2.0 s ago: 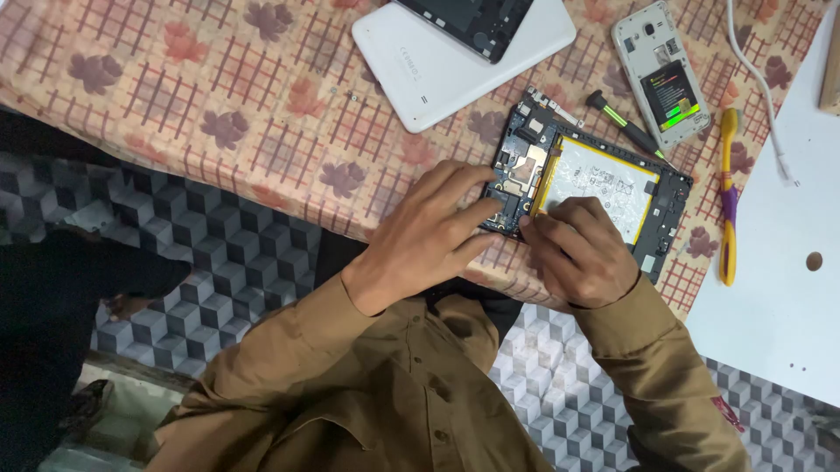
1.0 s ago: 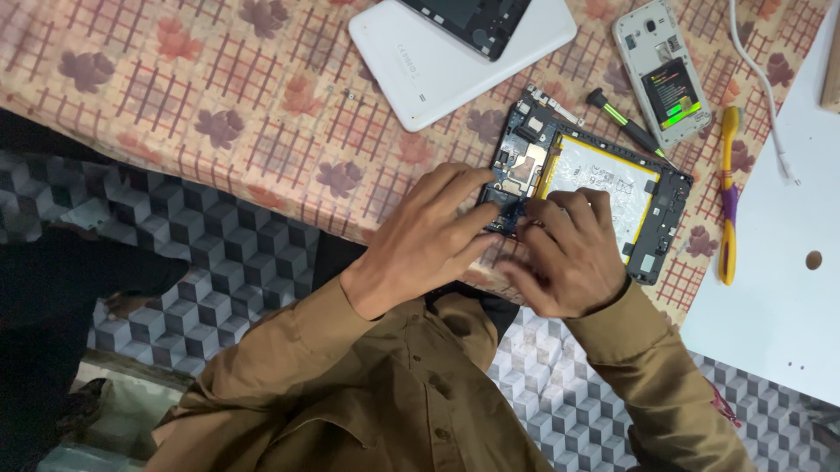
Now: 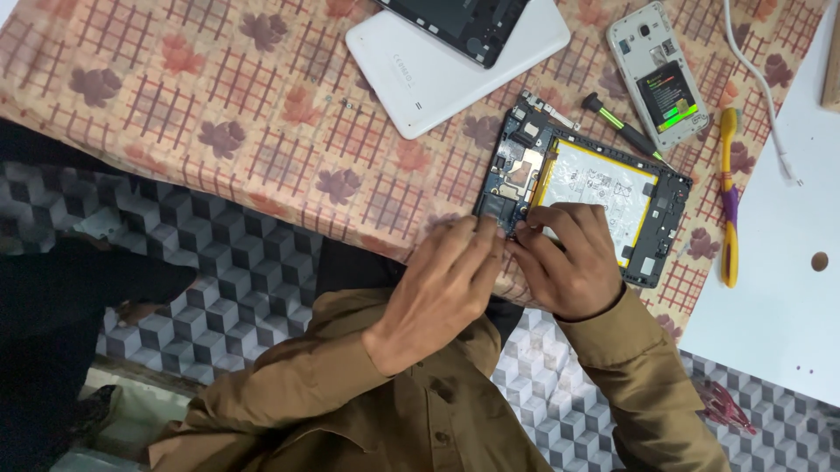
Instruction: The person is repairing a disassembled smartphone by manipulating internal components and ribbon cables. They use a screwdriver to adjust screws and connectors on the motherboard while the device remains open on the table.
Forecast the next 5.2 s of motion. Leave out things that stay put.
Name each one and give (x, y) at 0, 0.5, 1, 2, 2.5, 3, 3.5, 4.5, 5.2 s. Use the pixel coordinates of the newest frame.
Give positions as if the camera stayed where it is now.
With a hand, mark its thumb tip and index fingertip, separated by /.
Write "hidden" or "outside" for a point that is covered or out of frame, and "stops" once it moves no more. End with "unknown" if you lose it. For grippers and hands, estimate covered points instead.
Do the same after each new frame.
black motherboard cover bracket with metal strip: (532, 121) (532, 121) (532, 121) (532, 121) (532, 121) (535, 121) (547, 153) (517, 211) (515, 205)
left hand: (480, 271)/(489, 234) (487, 268)/(496, 232) (495, 264)/(503, 235) (478, 270)/(489, 250) (464, 251)/(467, 226) (468, 248)/(471, 223) (476, 251)/(479, 225) (503, 235)/(510, 192) (517, 232)/(508, 192)
right hand: (512, 246)/(525, 232) (513, 257)/(518, 242) (514, 252)/(523, 238) (566, 232)/(568, 216) (632, 146)/(639, 125) (557, 124)/(550, 101) (583, 175)/(598, 138) (539, 246)/(538, 221) (561, 253)/(573, 233)

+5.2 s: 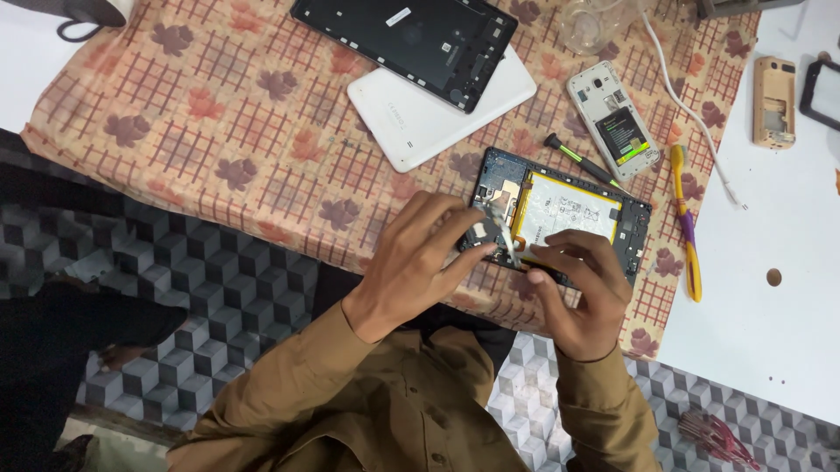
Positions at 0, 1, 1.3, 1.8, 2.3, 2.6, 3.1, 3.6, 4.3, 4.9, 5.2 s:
black motherboard cover bracket with metal strip: (487, 229) (501, 242) (518, 244) (497, 236) (493, 231) stops
left hand: (489, 250)/(478, 215) (498, 265)/(492, 260) (505, 286)/(518, 275) (472, 257)/(481, 225) (477, 254)/(478, 220) (474, 259)/(478, 214) (470, 260)/(478, 221) (475, 263)/(481, 225) (473, 260)/(477, 232) (469, 256)/(476, 232) (471, 253)/(477, 234)
right hand: (529, 267)/(537, 248) (522, 247)/(513, 241) (518, 258)/(525, 236) (518, 229)/(513, 217) (492, 249)/(502, 213) (489, 257)/(500, 221) (483, 254)/(496, 223) (490, 256)/(504, 223) (489, 261)/(496, 239) (506, 250)/(505, 233) (515, 257)/(504, 238)

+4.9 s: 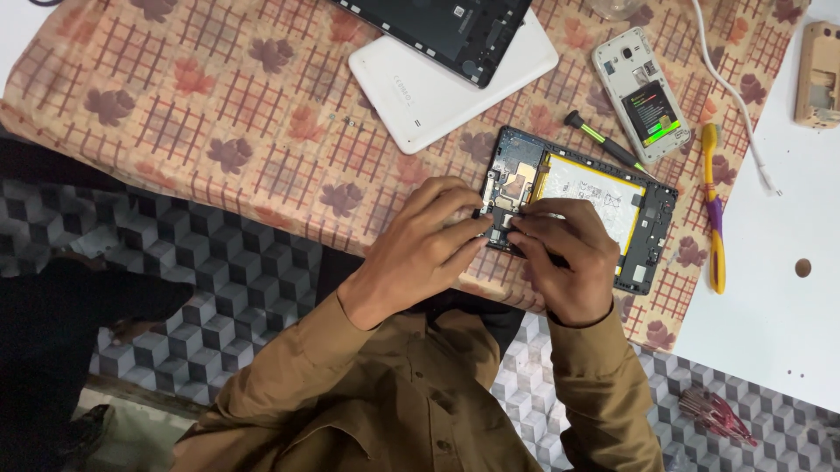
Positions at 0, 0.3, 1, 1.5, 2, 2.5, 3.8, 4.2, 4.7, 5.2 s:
black motherboard cover bracket with metal strip: (499, 216) (499, 217) (498, 224) (500, 224) (500, 225) (503, 223) (505, 226) (508, 214) (520, 217) (515, 196)
left hand: (478, 242)/(486, 216) (480, 239)/(488, 219) (477, 239)/(484, 222) (478, 238)/(488, 220) (483, 242)/(488, 216) (487, 243)/(491, 206) (486, 235)/(507, 204) (497, 209)/(521, 177) (501, 217)/(507, 166) (485, 226)/(506, 179)
right hand: (517, 236)/(517, 218) (527, 243)/(516, 223) (525, 246)/(518, 233) (525, 244)/(518, 230) (522, 248)/(519, 230) (536, 247)/(527, 226) (526, 241)/(543, 209) (535, 238)/(535, 217) (566, 219)/(570, 219) (502, 252)/(514, 247)

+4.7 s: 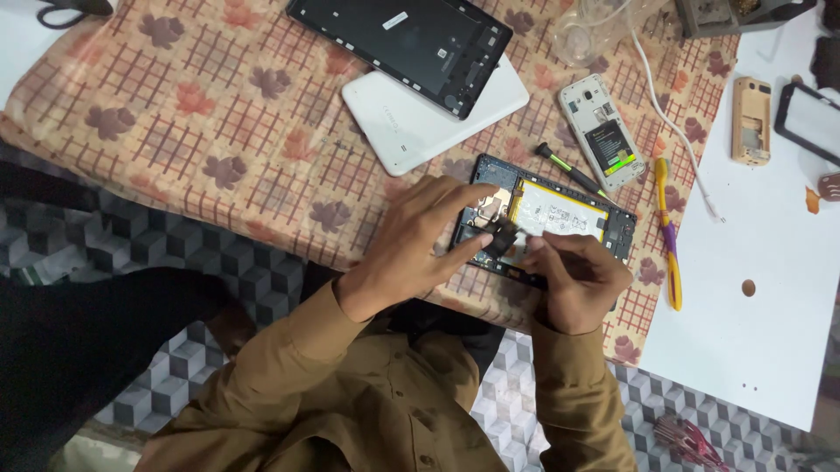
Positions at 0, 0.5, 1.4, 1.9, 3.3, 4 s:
black motherboard cover bracket with metal strip: (500, 237) (494, 220) (487, 226) (480, 233) (486, 244) (498, 242)
left hand: (482, 238)/(487, 191) (467, 247)/(485, 204) (462, 242)/(474, 213) (446, 225)/(458, 206) (471, 247)/(470, 220) (493, 268)/(492, 244)
right hand: (539, 241)/(543, 242) (483, 272)/(494, 266) (498, 246)/(506, 218) (485, 252)/(500, 234) (501, 264)/(511, 244) (497, 248)/(516, 233)

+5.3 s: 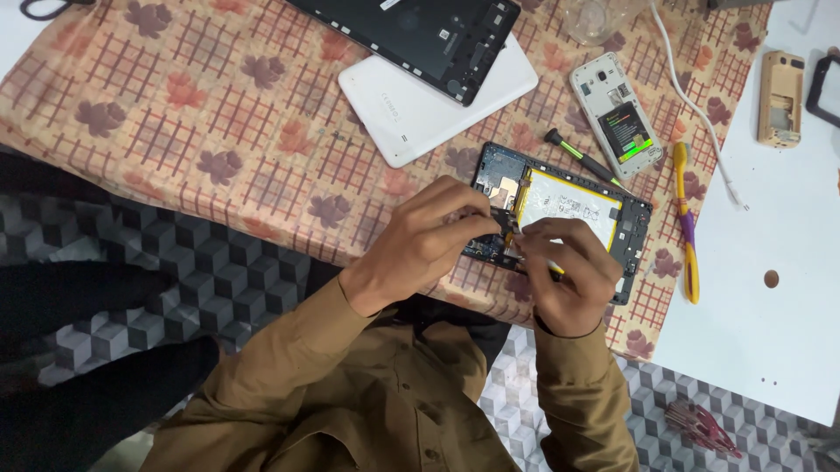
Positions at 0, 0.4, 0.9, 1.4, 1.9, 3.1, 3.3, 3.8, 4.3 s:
black motherboard cover bracket with metal strip: (503, 226) (502, 206) (507, 197) (499, 208) (496, 221) (460, 209) (458, 207) stops
left hand: (475, 234)/(493, 226) (479, 215)/(500, 201) (466, 206)/(492, 201) (492, 214)/(502, 189) (488, 236)/(498, 215) (448, 225)/(460, 189) (447, 225)/(456, 189) stops
right hand: (527, 241)/(527, 238) (530, 237)/(536, 221) (534, 237)/(533, 223) (526, 242)/(526, 214) (517, 249)/(514, 218) (524, 189)/(517, 177) (532, 191)/(525, 182) (539, 201)/(535, 184) (537, 204)/(535, 186)

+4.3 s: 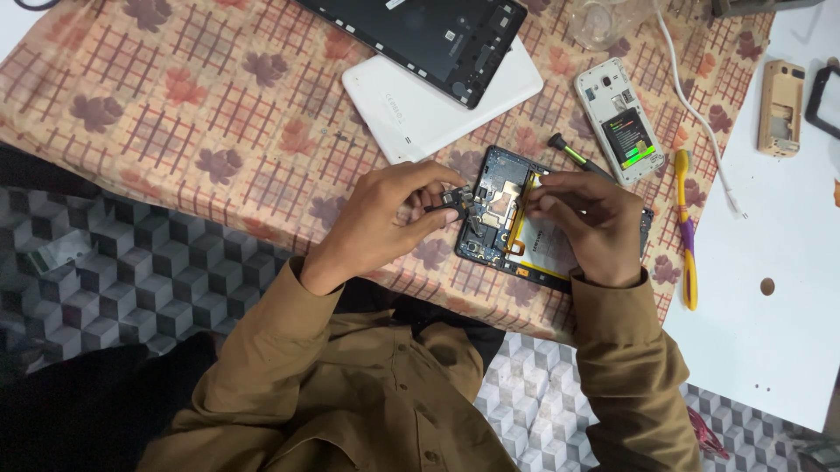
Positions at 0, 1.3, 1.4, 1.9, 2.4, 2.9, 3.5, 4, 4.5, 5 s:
small amber tape piece: (535, 184) (532, 141) stops
right hand: (544, 201)/(543, 182) (552, 182)/(541, 172) (543, 227)/(525, 220) (522, 267)/(501, 248) (521, 264)/(504, 247) (517, 266)/(501, 247) (501, 274)/(508, 265) (524, 270)/(507, 261) (510, 284)/(502, 272) (477, 270)/(498, 271)

